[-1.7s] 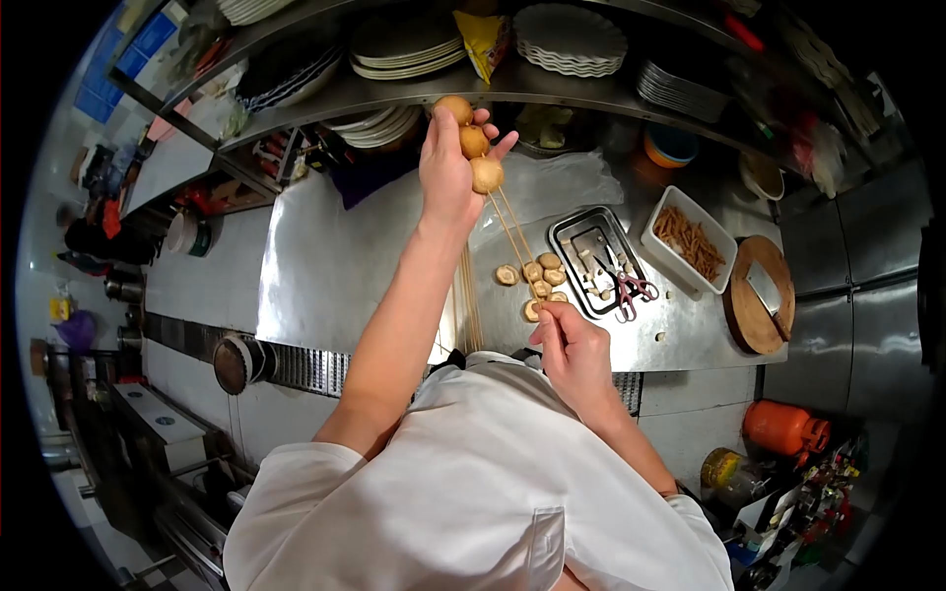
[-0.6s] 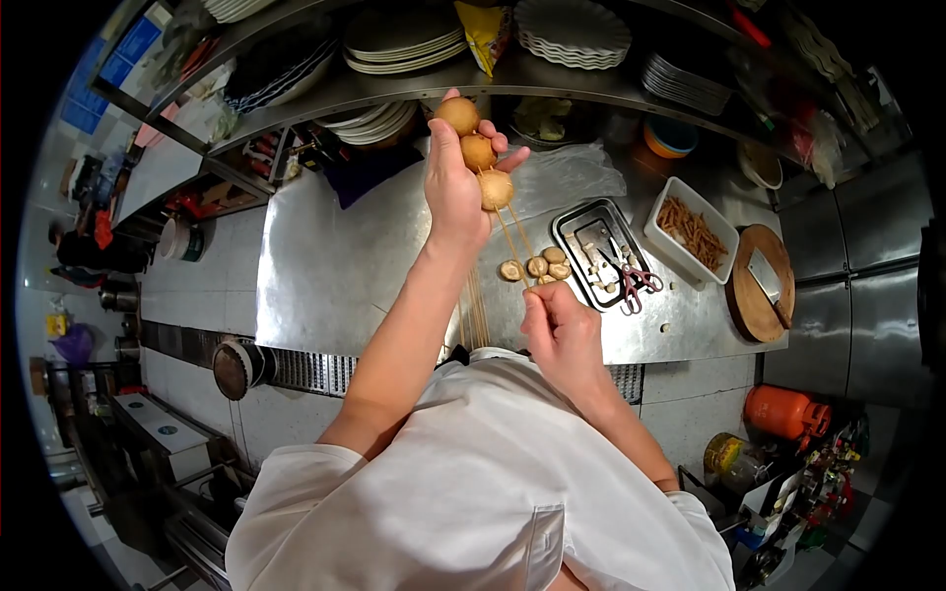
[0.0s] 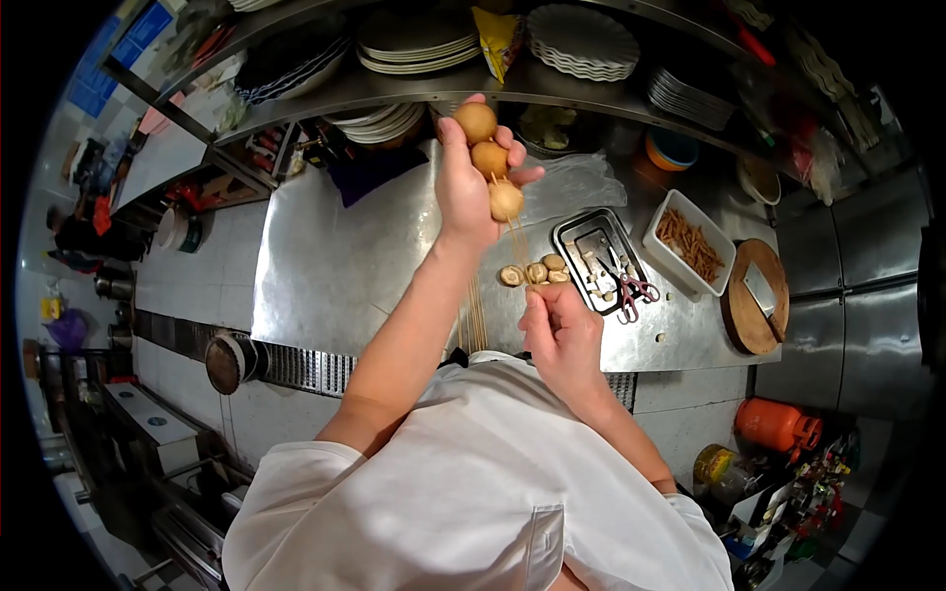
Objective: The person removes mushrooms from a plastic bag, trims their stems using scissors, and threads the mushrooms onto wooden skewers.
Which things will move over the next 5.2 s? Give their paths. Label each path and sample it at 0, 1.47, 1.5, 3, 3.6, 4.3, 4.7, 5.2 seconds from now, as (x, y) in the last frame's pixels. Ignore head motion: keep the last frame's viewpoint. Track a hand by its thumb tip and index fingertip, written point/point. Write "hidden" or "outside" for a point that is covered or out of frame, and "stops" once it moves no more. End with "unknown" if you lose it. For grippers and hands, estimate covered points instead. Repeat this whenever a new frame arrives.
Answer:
skewer of three mushrooms: (489, 160) (488, 161) (485, 162) (422, 221) stops
wooden skewer: (517, 236) (509, 232) (508, 230) (420, 275) hidden hidden hidden hidden
wooden skewer: hidden hidden hidden hidden hidden hidden (395, 364) (424, 362)
left hand: (443, 121)/(488, 100) (444, 126)/(483, 109) (444, 127)/(480, 111) (419, 276)/(422, 278) (362, 377)/(364, 373) (386, 392)/(387, 390) (385, 384)/(387, 382) (346, 411)/(348, 404)
right hand: (530, 303)/(532, 303) (507, 246)/(499, 250) (506, 245)/(499, 248) (455, 336)/(448, 329) (411, 380)/(408, 382) (412, 361)/(416, 359) (400, 369)/(404, 368) (374, 412)/(376, 410)

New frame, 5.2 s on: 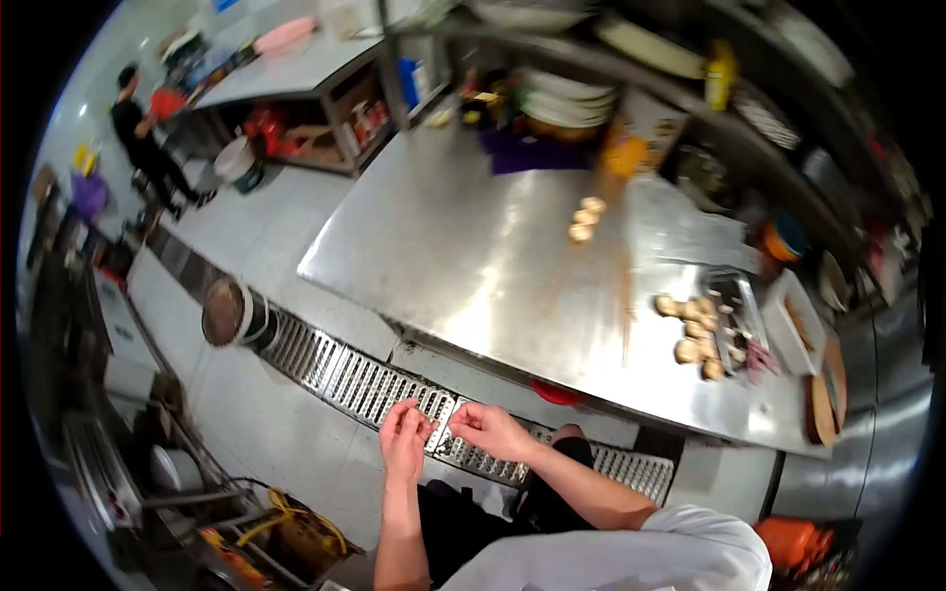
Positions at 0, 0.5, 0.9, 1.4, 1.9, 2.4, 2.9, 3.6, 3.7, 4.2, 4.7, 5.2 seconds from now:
wooden skewer: (511, 389) (774, 330) (783, 340) (777, 293) (789, 283) (795, 265) (799, 268) (803, 264) (804, 267) (794, 283) (782, 310) (781, 334)
shiitake mushroom cap: (665, 306) (665, 306) (665, 306) (668, 306) (736, 204) (768, 176) (776, 181) (804, 225) (802, 235) (796, 254) (783, 284) (782, 306)
left hand: (411, 411)/(416, 403) (737, 300)/(738, 306) (661, 281)/(661, 288) (664, 306)/(658, 291) (731, 199)/(728, 208) (762, 171)/(759, 181) (772, 177)/(768, 186) (802, 223)/(797, 231) (799, 231)/(795, 239) (793, 250)/(789, 257) (780, 282)/(778, 289) (691, 316)/(682, 299)
right hand: (454, 425)/(455, 424) (782, 323)/(766, 310) (788, 337)/(776, 336) (780, 286)/(769, 274) (793, 284)/(777, 280) (807, 289)/(792, 287) (810, 293)/(796, 291) (804, 264)/(792, 260) (803, 256)/(794, 257) (795, 284)/(784, 278) (781, 302)/(771, 301) (781, 322)/(767, 318)

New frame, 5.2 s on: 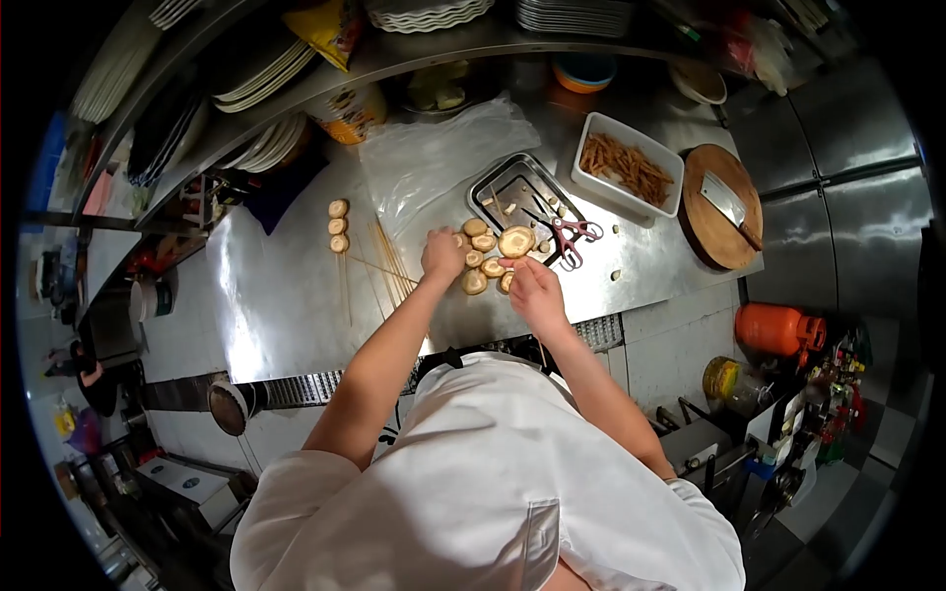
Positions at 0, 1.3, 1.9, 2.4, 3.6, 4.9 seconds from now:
wooden skewer: (523, 273) (469, 273) (470, 271) (468, 267) (465, 254) (510, 256)
shiitake mushroom cap: (516, 241) (456, 250) (458, 249) (455, 241) (452, 226) (501, 226)
shiitake mushroom cap: (460, 239) (387, 176) (385, 174) (396, 175) (403, 177) (483, 203)
left hand: (466, 248)/(453, 235) (384, 169)/(397, 165) (384, 169)/(395, 164) (394, 168)/(407, 164) (403, 170)/(413, 169) (464, 271)/(455, 265)
right hand: (516, 262)/(498, 265) (468, 275)/(448, 285) (469, 275)/(448, 285) (467, 269)/(447, 280) (460, 252)/(441, 262) (503, 245)/(488, 254)

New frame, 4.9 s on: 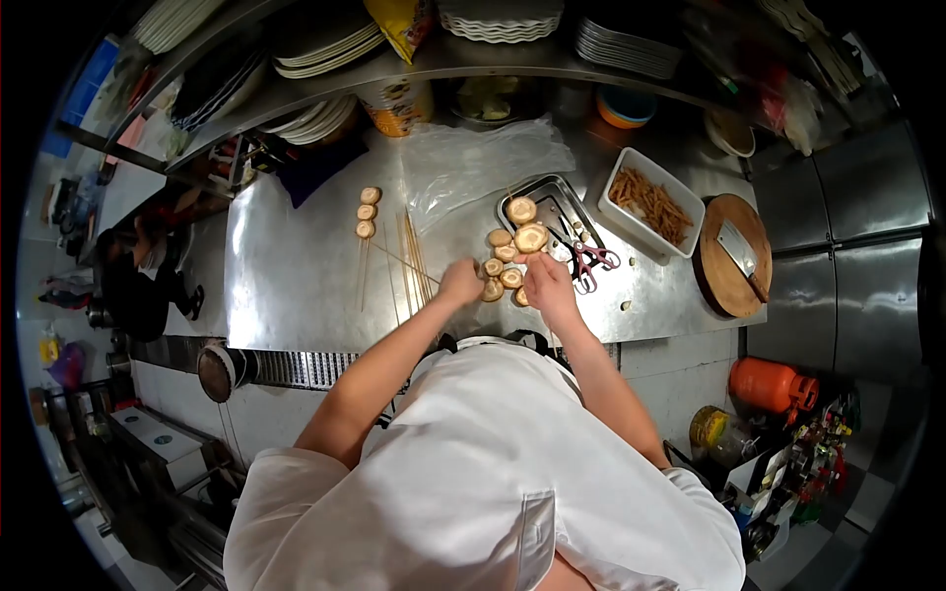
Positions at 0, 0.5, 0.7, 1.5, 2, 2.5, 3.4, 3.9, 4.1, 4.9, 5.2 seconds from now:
wooden skewer: (535, 266) (509, 293) (499, 297) (502, 283) (475, 270) (388, 308) (338, 277) (426, 245) (435, 247) (446, 251) (447, 258)
shiitake mushroom cap: (531, 236) (500, 268) (487, 274) (494, 259) (458, 245) (364, 285) (324, 253) (409, 208) (427, 200) (439, 202) (441, 210)
shiitake mushroom cap: (520, 210) (482, 237) (467, 243) (477, 225) (442, 216) (346, 260) (317, 225) (400, 176) (416, 166) (427, 165) (430, 172)
shiitake mushroom cap: (491, 290) (450, 218) (441, 195) (462, 191) (427, 189) (334, 234) (316, 199) (391, 146) (406, 134) (414, 130) (420, 134)
wooden skewer: (408, 266) (408, 266) (408, 266) (408, 266) (408, 266) (410, 271) (409, 271) (416, 276) (439, 266) (458, 261) (456, 264)
left hand: (483, 277)/(475, 271) (449, 216)/(455, 219) (433, 191)/(444, 196) (457, 193)/(466, 196) (404, 188)/(442, 184) (307, 238)/(346, 220) (289, 202)/(323, 191) (359, 146)/(408, 138) (374, 132)/(426, 128) (384, 129)/(439, 125) (388, 134)/(445, 129)
right hand: (530, 254)/(514, 261) (506, 292)/(488, 299) (495, 299)/(477, 308) (497, 283)/(481, 290) (479, 282)/(483, 264) (425, 271)/(428, 271) (427, 288)/(432, 280) (434, 334)/(433, 321) (452, 337)/(450, 324) (462, 327)/(460, 320) (460, 320)/(460, 314)

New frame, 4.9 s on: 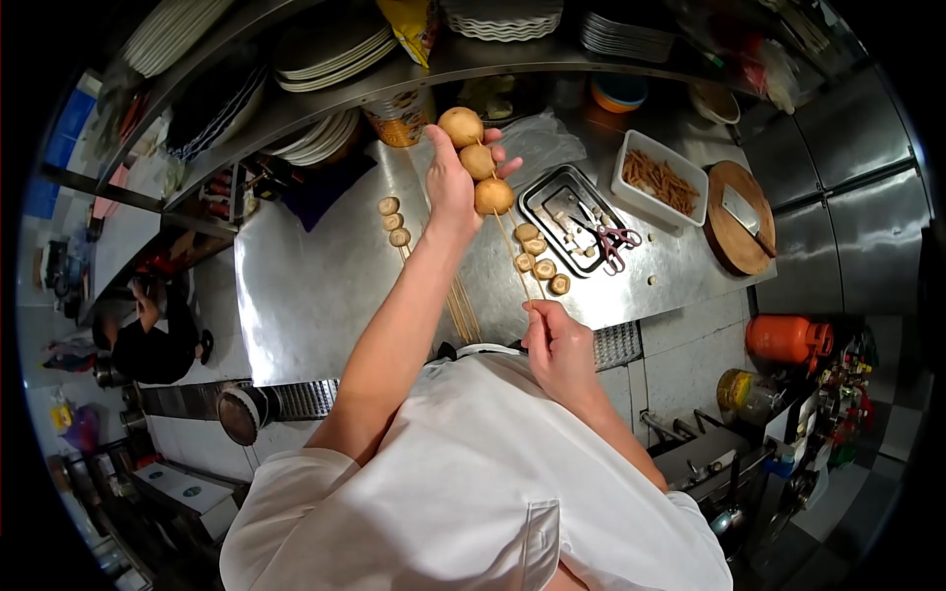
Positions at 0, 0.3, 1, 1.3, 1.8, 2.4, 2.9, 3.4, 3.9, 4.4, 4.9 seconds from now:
wooden skewer: (506, 244) (510, 250) (514, 253) (515, 256) (515, 256) (516, 268) (491, 262) (387, 292) (385, 296) (383, 287) (383, 287)
shiitake mushroom cap: (492, 197) (497, 203) (502, 209) (506, 214) (501, 217) (506, 236) (481, 233) (378, 264) stops
shiitake mushroom cap: (476, 161) (481, 167) (489, 166) (493, 172) (488, 175) (496, 192) (469, 193) (421, 214) (392, 228) (374, 237) (374, 237)
shiitake mushroom cap: (460, 127) (467, 130) (474, 125) (481, 129) (474, 132) (486, 144) (458, 152) (361, 221) (369, 219) stops
wooden skewer: (523, 251) (523, 253) (522, 243) (521, 240) (516, 245) (517, 263) (491, 258) (392, 297) (389, 296) (394, 289) (394, 289)
wooden skewer: hidden hidden hidden hidden hidden hidden hidden hidden (453, 278) (535, 276) (582, 270)
left hand: (429, 128)/(480, 121) (436, 132)/(489, 125) (434, 126)/(491, 105) (441, 130)/(493, 110) (433, 117)/(488, 101) (446, 127)/(505, 119) (422, 143)/(470, 131) (372, 215)/(349, 215) (389, 237)/(379, 225) (506, 250)/(504, 240) (507, 212)/(514, 221)
right hand: (533, 316)/(529, 309) (532, 309)/(529, 303) (529, 306)/(522, 302) (525, 294)/(523, 292) (525, 299)/(529, 295) (518, 289)/(520, 288) (492, 268)/(492, 268) (473, 276)/(475, 276) (456, 274)/(463, 274) (527, 272)/(532, 268) (589, 270)/(583, 273)

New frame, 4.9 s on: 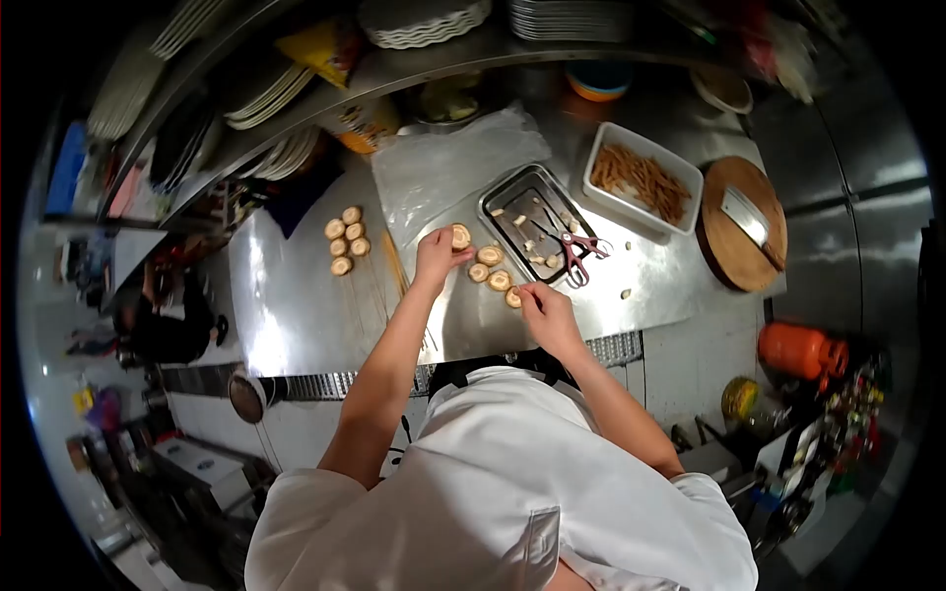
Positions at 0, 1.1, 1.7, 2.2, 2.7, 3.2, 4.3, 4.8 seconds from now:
wooden skewer: (517, 293) (448, 285) (459, 283) (464, 263) (463, 260) (475, 262) (508, 275) (470, 302)
shiitake mushroom cap: (458, 236) (398, 193) (409, 196) (450, 221) (454, 223) (466, 228) (505, 240) (460, 278)
shiitake mushroom cap: (477, 272) (477, 272) (477, 272) (477, 272) (477, 272) hidden (478, 272) (415, 225)
left hand: (450, 225)/(461, 232) (380, 188)/(400, 191) (395, 194)/(411, 194) (438, 220)/(451, 223) (441, 222)/(452, 227) (451, 220)/(468, 222) (481, 271)/(472, 265) (413, 219)/(423, 220)
right hand: (523, 293)/(520, 295) (465, 311)/(457, 311) (470, 304)/(461, 304) (462, 265)/(451, 264) (460, 257)/(447, 258) (469, 258)/(456, 262) (506, 267)/(490, 267) (469, 306)/(457, 309)

